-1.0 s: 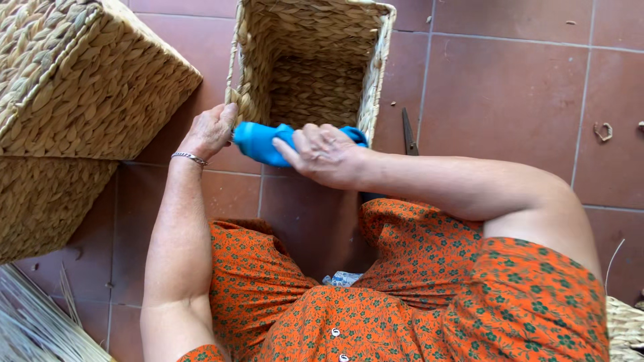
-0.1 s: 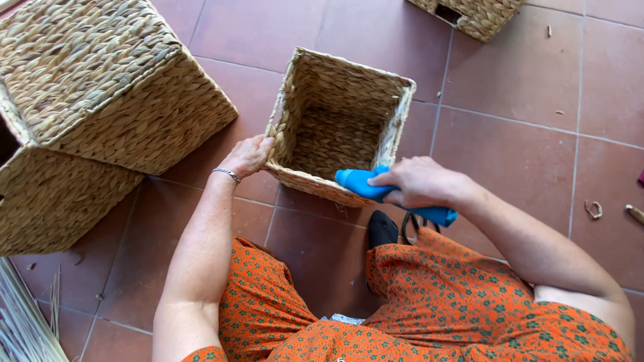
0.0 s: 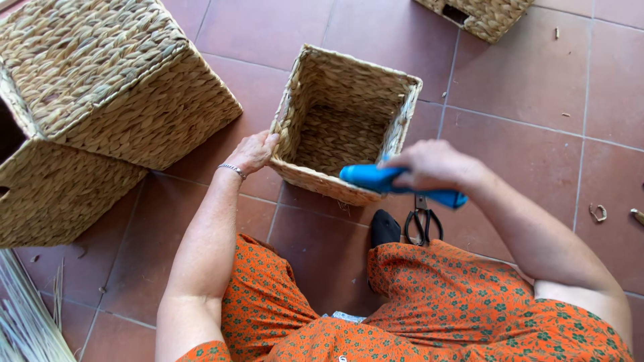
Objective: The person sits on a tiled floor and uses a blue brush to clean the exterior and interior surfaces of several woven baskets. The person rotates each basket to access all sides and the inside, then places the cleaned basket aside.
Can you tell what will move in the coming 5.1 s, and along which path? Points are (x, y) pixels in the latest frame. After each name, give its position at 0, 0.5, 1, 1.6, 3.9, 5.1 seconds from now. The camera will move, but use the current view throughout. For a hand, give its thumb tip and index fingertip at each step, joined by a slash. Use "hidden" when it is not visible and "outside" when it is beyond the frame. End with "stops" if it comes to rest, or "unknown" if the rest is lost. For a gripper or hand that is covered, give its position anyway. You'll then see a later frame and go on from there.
folded blue cloth: (397, 184) (413, 107) (403, 167) (394, 209) (317, 138) outside
square woven basket: (344, 124) (344, 117) (345, 123) (342, 139) (37, 102) hidden
square woven basket: (477, 14) (477, 14) (477, 14) (477, 14) (477, 14) outside
left hand: (277, 135)/(276, 139) (277, 130)/(274, 136) (281, 140)/(275, 125) (314, 212)/(309, 180) (69, 111)/(63, 99) (264, 131)/(266, 124)
right hand: (397, 184)/(381, 166) (413, 117)/(412, 94) (404, 166)/(395, 147) (394, 201)/(382, 183) (310, 139)/(307, 117) (497, 18)/outside

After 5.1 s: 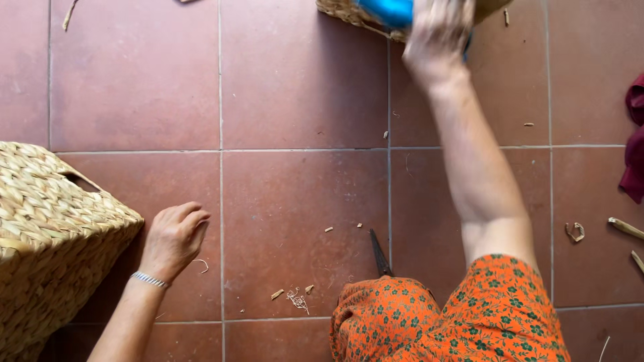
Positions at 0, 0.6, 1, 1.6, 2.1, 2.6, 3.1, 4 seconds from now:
folded blue cloth: (402, 12) (524, 124) (513, 152) (297, 302) (303, 236) (301, 271) (306, 229) (242, 245)
square woven basket: (387, 16) (373, 108) (361, 139) (337, 207) (322, 230) (310, 213) (323, 219) (348, 219)
left hand: (206, 224)/(205, 217) (194, 96)/(204, 66) (233, 163)/(224, 125) (268, 259)/(275, 241) (318, 289)/(252, 259) (304, 275)/(255, 253) (326, 289)/(272, 258) (344, 302)/(290, 271)
right hand: (419, 41)/(413, 21) (528, 133)/(515, 106) (489, 165)/(486, 145) (313, 296)/(306, 282) (329, 219)/(300, 207) (335, 266)/(304, 264) (339, 239)/(316, 234) (291, 231)/(255, 236)

